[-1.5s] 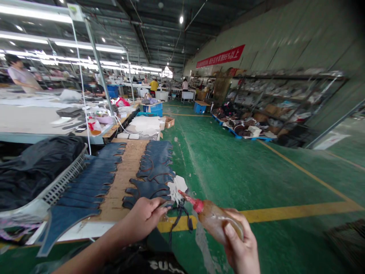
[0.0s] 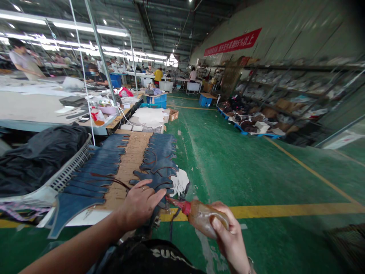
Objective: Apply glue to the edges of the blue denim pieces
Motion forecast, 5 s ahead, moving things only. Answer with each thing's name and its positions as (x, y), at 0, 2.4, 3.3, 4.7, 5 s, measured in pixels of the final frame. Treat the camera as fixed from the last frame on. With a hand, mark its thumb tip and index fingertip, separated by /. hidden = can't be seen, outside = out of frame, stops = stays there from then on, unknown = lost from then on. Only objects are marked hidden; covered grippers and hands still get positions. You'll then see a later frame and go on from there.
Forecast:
glue squeeze bottle with red nozzle: (204, 218) (195, 191) (195, 188) (205, 190) (208, 191)
curved blue denim piece: (151, 217) (162, 190) (157, 186) (158, 190) (158, 189)
left hand: (154, 197)/(166, 193) (176, 180)/(177, 181) (167, 168)/(167, 174) (173, 174)/(170, 182) (167, 175)/(172, 179)
right hand: (215, 221)/(211, 213) (207, 191)/(204, 183) (199, 191)/(201, 187) (210, 193)/(211, 190) (215, 191)/(214, 189)

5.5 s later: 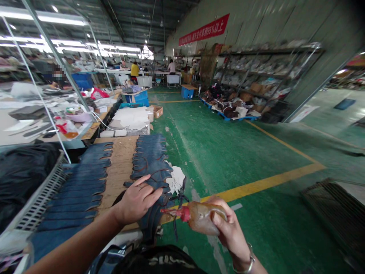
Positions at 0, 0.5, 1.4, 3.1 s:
glue squeeze bottle with red nozzle: (202, 218) (196, 212) (191, 220) (160, 211)
curved blue denim piece: (149, 219) (147, 221) (144, 217) (154, 196)
left hand: (153, 196)/(162, 192) (149, 199)/(159, 194) (150, 193)/(159, 188) (141, 193)/(149, 195)
right hand: (213, 216)/(208, 209) (205, 211)/(202, 206) (203, 217)/(199, 210) (163, 200)/(163, 191)

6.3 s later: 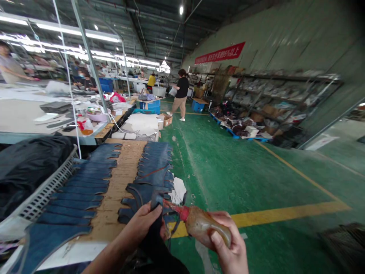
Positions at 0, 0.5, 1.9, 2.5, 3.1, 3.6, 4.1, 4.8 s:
glue squeeze bottle with red nozzle: (202, 226) (233, 272) outside outside outside hidden hidden hidden
curved blue denim piece: (154, 240) outside outside (198, 262) outside outside hidden hidden
left hand: (164, 205)/(164, 217) (185, 243)/(183, 253) (177, 268)/(192, 261) (190, 239)/(203, 245) outside outside unknown
right hand: (214, 232)/(211, 222) outside/(241, 268) outside outside outside unknown

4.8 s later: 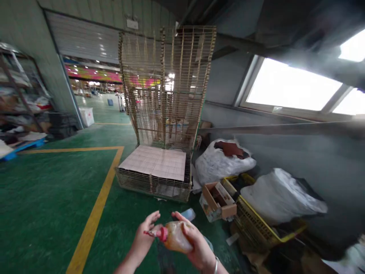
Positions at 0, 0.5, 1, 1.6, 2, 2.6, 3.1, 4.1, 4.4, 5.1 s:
glue squeeze bottle with red nozzle: (177, 237) (154, 170) (147, 145) (149, 136) (150, 133) (155, 133) (154, 133) (157, 136) (157, 137) (156, 139)
curved blue denim piece: (174, 247) (154, 172) (144, 149) (135, 138) (136, 136) (139, 135) stops
left hand: (162, 226)/(160, 213) (154, 170)/(152, 172) unknown
right hand: (187, 227)/(178, 215) (159, 164)/(152, 163) (151, 141)/(149, 142) (151, 136)/(151, 135) (151, 133)/(151, 132) (156, 134)/(156, 132) (156, 134)/(156, 132) (159, 134)/(159, 136) (159, 135)/(160, 137) (158, 137)/(158, 139)

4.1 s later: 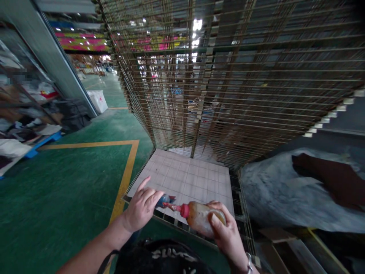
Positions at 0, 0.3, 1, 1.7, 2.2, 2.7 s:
glue squeeze bottle with red nozzle: (202, 218) (202, 213) (197, 219) (154, 185) (145, 174) hidden
curved blue denim piece: (155, 202) (155, 202) (153, 204) (147, 169) (144, 165) (143, 165)
left hand: (153, 197)/(166, 195) (151, 198)/(164, 195) (152, 199)/(162, 198) (148, 169)/(151, 171) (134, 161)/(135, 168) (138, 162)/(142, 164)
right hand: (212, 217)/(209, 213) (211, 213)/(209, 210) (205, 215)/(202, 213) (156, 183)/(156, 180) (145, 168)/(150, 165) unknown

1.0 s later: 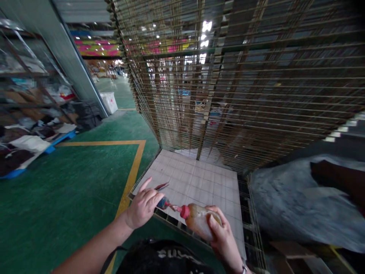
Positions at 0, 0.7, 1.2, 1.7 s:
glue squeeze bottle with red nozzle: (201, 221) (158, 184) (149, 173) hidden
curved blue denim piece: (156, 202) (151, 168) (149, 164) (148, 164)
left hand: (155, 197)/(165, 197) (153, 168)/(156, 170) (140, 159)/(140, 166) (144, 162)/(147, 163)
right hand: (209, 218)/(206, 215) (160, 183)/(160, 179) (150, 167)/(155, 164) unknown

